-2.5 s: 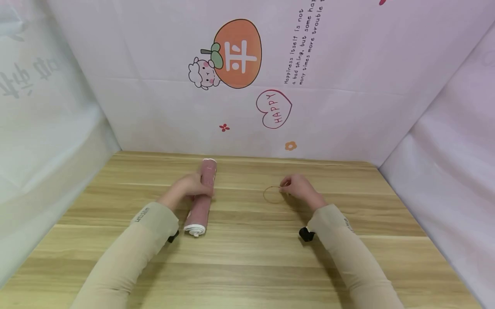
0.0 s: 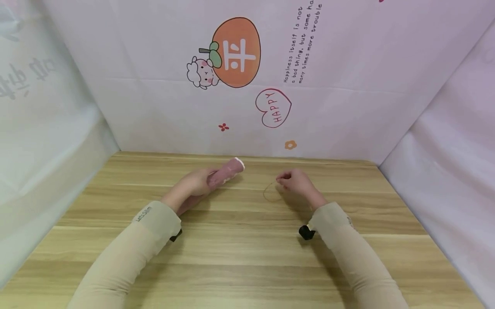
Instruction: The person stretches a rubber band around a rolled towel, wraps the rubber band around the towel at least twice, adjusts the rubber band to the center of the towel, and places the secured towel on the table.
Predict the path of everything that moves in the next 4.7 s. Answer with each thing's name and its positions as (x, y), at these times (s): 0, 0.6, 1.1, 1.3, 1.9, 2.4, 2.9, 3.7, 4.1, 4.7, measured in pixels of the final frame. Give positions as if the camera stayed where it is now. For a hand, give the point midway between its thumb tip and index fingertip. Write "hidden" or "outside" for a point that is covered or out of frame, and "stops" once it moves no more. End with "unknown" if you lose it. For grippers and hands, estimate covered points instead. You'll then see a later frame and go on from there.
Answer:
rolled pink floral towel: (210, 183) (220, 186) (224, 188) (225, 190) (228, 195) (228, 193) (229, 192) (231, 189) stops
thin yellow rubber band: (272, 191) (273, 187) (275, 183) (273, 182) (266, 181) (255, 182) (255, 181) (247, 181) stops
left hand: (222, 178) (230, 183) (234, 186) (237, 188) (241, 192) (239, 189) (239, 188) (244, 186) stops
right hand: (283, 181) (281, 176) (279, 171) (277, 170) (269, 169) (265, 170) (264, 171) (252, 175) stops

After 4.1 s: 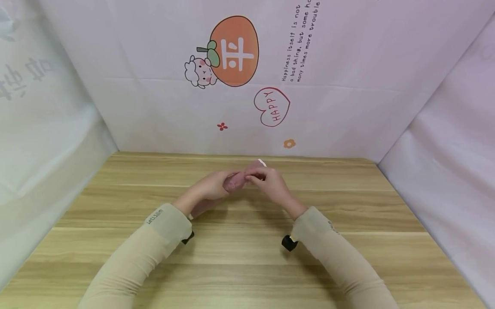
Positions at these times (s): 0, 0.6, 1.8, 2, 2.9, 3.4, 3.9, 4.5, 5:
left hand: (241, 182) (245, 182) (237, 180) (238, 180) (245, 176) (240, 178) (240, 173) (243, 171) (245, 174)
right hand: (251, 176) (252, 175) (258, 177) (257, 176) (255, 178) (255, 181) stops

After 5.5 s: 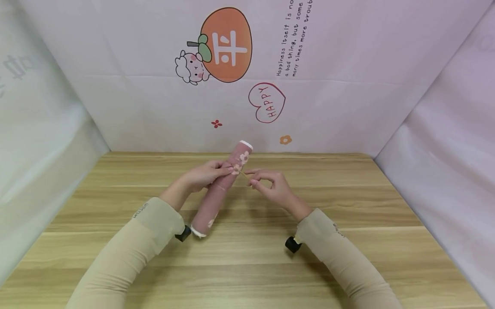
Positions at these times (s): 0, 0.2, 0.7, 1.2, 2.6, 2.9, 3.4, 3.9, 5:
rolled pink floral towel: (221, 187) (222, 188) (220, 187) (217, 186) (222, 187) (223, 186) (227, 185) (232, 185) (228, 188)
thin yellow rubber band: (241, 173) (241, 174) (244, 173) (246, 172) (253, 164) (252, 165) (258, 162) stops
left hand: (239, 171) (239, 172) (236, 169) (231, 166) (234, 167) (234, 164) (236, 160) (247, 164) (252, 173)
right hand: (256, 185) (258, 185) (262, 180) (272, 179) (293, 166) (297, 162) (297, 150) (293, 146) (266, 154)

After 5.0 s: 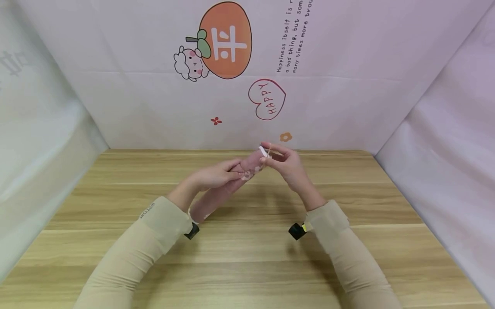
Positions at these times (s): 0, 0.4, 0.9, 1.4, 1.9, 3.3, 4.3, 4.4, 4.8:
thin yellow rubber band: (261, 158) (255, 165) (252, 169) (246, 173) (249, 173) (244, 163) stops
left hand: (252, 171) (250, 179) (250, 181) (253, 180) (253, 181) (246, 162) stops
right hand: (266, 152) (259, 162) (256, 168) (253, 173) (257, 175) (256, 166) (253, 168) stops

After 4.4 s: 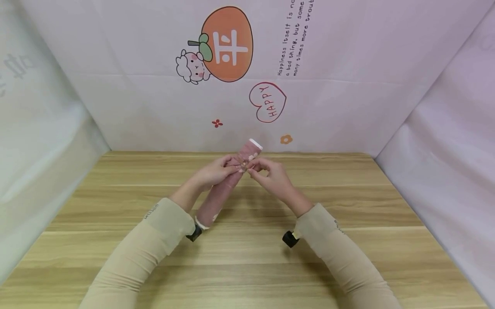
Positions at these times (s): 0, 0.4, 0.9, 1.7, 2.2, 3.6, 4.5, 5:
thin yellow rubber band: (244, 166) (243, 166) (243, 164) (247, 170) (249, 169) (258, 169) (257, 163) (260, 161)
left hand: (245, 164) (248, 165) (244, 162) (239, 163) (236, 162) (233, 162) (236, 161) (239, 158)
right hand: (252, 170) (250, 169) (257, 168) (267, 180) (276, 182) (292, 185) (302, 164) (297, 152)

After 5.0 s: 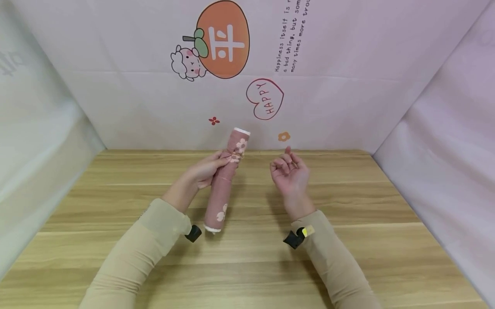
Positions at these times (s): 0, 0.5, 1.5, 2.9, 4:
thin yellow rubber band: (258, 159) (261, 156) (254, 166) (245, 175) (242, 171)
left hand: (236, 156) (249, 163) (240, 174) (245, 179) (246, 174)
right hand: (295, 150) (291, 149) (264, 160) (250, 174) (249, 169)

